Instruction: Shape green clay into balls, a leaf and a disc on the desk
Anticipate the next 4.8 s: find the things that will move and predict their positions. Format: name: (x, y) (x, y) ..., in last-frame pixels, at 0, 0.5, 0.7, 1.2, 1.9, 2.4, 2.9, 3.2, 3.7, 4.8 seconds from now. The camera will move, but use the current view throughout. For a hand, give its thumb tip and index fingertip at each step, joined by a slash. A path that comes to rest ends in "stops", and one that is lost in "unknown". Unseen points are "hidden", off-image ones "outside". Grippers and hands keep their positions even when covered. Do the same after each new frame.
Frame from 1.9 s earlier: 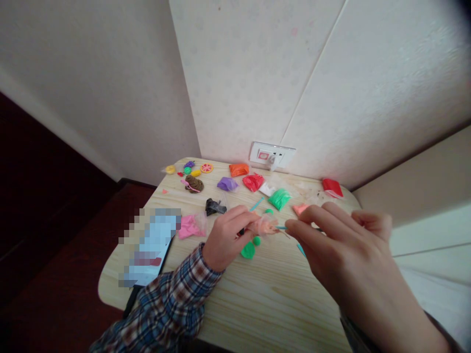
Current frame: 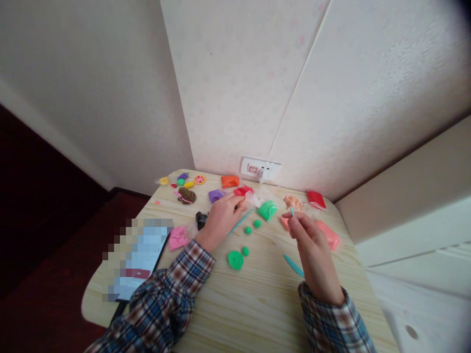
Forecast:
clear bag of peach clay: (252, 200) (258, 215) (257, 215) (238, 219) (250, 221) (249, 224) (252, 226) (255, 225) (288, 206) (288, 206)
thin teal sculpting tool: (292, 211) (287, 210) (282, 214) (290, 211) (279, 218) (277, 218) (282, 220) (283, 217) (311, 198) (295, 220)
peach clay lump: (293, 203) (291, 192) (284, 200) (303, 193) (285, 199) (277, 198) (284, 204) (283, 203) (303, 185) hidden
black clay lump: (231, 211) (241, 211) (242, 207) (240, 211) (237, 218) (233, 213) (233, 213) (237, 216) hidden hidden
left hand: (247, 204)/(247, 206) (265, 217)/(255, 215) (267, 220)/(256, 209) (253, 212)/(248, 219) (257, 222)/(253, 231) (252, 214)/(247, 224) (254, 217)/(252, 220) (257, 218)/(257, 220) (244, 202)/(252, 203) (239, 202)/(236, 221)
right hand: (288, 217)/(282, 217) (266, 216)/(272, 210) (265, 217)/(269, 219) (271, 219)/(278, 222) (259, 224)/(267, 231) (260, 223)/(263, 229) (260, 223)/(265, 233) (261, 222)/(263, 232) (302, 199)/(297, 201) (298, 223)/(293, 224)

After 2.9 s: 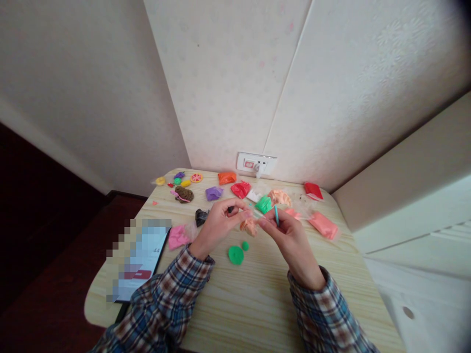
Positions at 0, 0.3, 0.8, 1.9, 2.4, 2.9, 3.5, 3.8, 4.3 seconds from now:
clear bag of peach clay: (249, 222) (253, 220) (285, 200) stops
thin teal sculpting tool: (277, 214) (278, 211) (306, 190) (291, 212) (289, 229) stops
peach clay lump: (280, 198) (280, 197) (298, 178) hidden hidden (250, 219) (251, 214) (248, 209) (244, 211)
black clay lump: (230, 210) (234, 213) hidden hidden (246, 213) (248, 225) (249, 220) (249, 214) hidden
left hand: (251, 212)/(249, 216) (254, 213)/(255, 215) (240, 198)/(249, 199) (236, 199)/(233, 218) (246, 213)/(258, 207) (253, 228)/(249, 222) (245, 216)/(249, 220) (243, 215)/(247, 211) (247, 212)/(247, 213)
right hand: (257, 219)/(263, 228) (258, 217)/(260, 227) (298, 192)/(293, 194) (296, 216)/(291, 217) (292, 225)/(295, 214) (246, 226)/(252, 236) (255, 218)/(258, 238) (260, 216)/(254, 213) (254, 229)/(240, 219)

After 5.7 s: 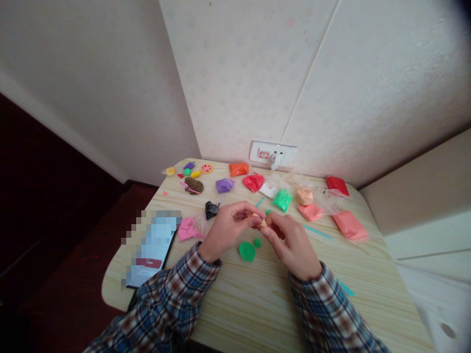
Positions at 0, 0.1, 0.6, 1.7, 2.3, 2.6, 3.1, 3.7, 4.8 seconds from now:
peach clay lump: (261, 223) (260, 222) hidden (269, 226) (270, 225) (271, 225) (272, 225) (261, 222) (276, 229)
black clay lump: hidden hidden hidden (271, 218) (263, 216) (264, 221) (272, 223) (261, 222) (270, 231)
left hand: (264, 218)/(263, 219) (263, 218)/(262, 221) (268, 219)/(276, 215) (273, 226)/(282, 213) (267, 222)/(272, 215) (271, 230)/(278, 215) (277, 233)/(284, 210) (260, 212)/(263, 212) (282, 246)/(285, 216)
right hand: (258, 225)/(268, 239) (256, 226)/(263, 241) (268, 219)/(273, 239) (272, 218)/(274, 242) (273, 218)/(264, 242) (265, 218)/(265, 235) (272, 217)/(272, 240) (265, 231)/(251, 238) (274, 224)/(282, 252)

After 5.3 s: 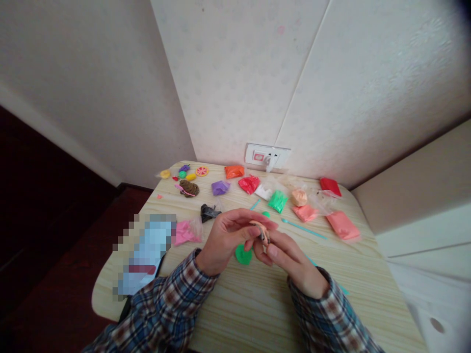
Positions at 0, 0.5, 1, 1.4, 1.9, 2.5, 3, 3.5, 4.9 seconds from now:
peach clay lump: (261, 230) (269, 226) (253, 219) (247, 235) (263, 224) (267, 230) (257, 228) (258, 218) hidden
black clay lump: (264, 237) (265, 229) (254, 227) (250, 228) (260, 227) (258, 226) (254, 226) (257, 218) (254, 220)
left hand: (264, 229)/(268, 224) (265, 232)/(274, 205) (260, 216)/(263, 217) (249, 210)/(266, 215) (271, 232)/(272, 216) (265, 223)/(254, 246) (252, 212)/(253, 218) (261, 223)/(259, 224) (257, 211)/(262, 221)
right hand: (265, 244)/(247, 256) (264, 230)/(260, 256) (284, 227)/(271, 265) (268, 234)/(262, 241) (264, 225)/(265, 241) (270, 227)/(269, 247) (258, 230)/(258, 247) (263, 232)/(259, 237) (250, 242)/(249, 201)

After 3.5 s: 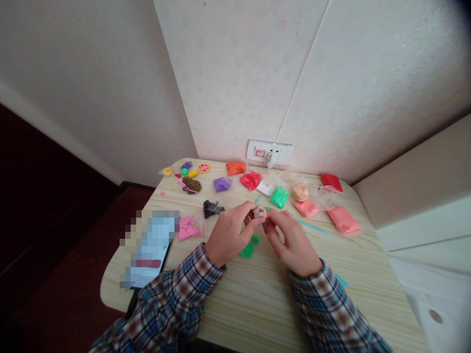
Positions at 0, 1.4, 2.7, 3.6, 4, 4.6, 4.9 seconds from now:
black clay lump: (259, 213) (256, 215) hidden (267, 218) (266, 216) (267, 223) (273, 222)
left hand: (263, 217)/(261, 219) (259, 205)/(264, 215) (264, 212)/(272, 208) (269, 242)/(271, 191) (270, 222)/(279, 208) (262, 218)/(275, 211) (279, 241)/(287, 210)
right hand: (265, 226)/(261, 231) (253, 235)/(251, 195) (256, 227)/(247, 206) (256, 218)/(262, 231) (265, 220)/(269, 244) (266, 230)/(251, 245) (274, 219)/(267, 235)

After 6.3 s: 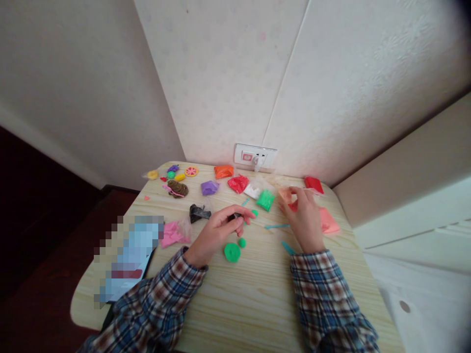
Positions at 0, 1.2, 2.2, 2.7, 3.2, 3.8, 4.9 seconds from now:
clear bag of peach clay: (284, 196) (250, 214) (240, 216) (241, 214) (239, 216) (218, 204) (237, 214)
black clay lump: (233, 217) (221, 214) (230, 225) (233, 231) (222, 217) (220, 221) hidden
left hand: (246, 219)/(252, 218) (242, 214)/(238, 205) (248, 221)/(250, 225) (243, 224)/(247, 228) (237, 215)/(236, 226) (227, 208)/(230, 213) (248, 228)/(248, 234)
right hand: (283, 199)/(288, 189) (264, 218)/(264, 219) (250, 220)/(252, 223) (247, 220)/(247, 232) (246, 225)/(247, 242) (263, 220)/(233, 214) (246, 223)/(252, 225)

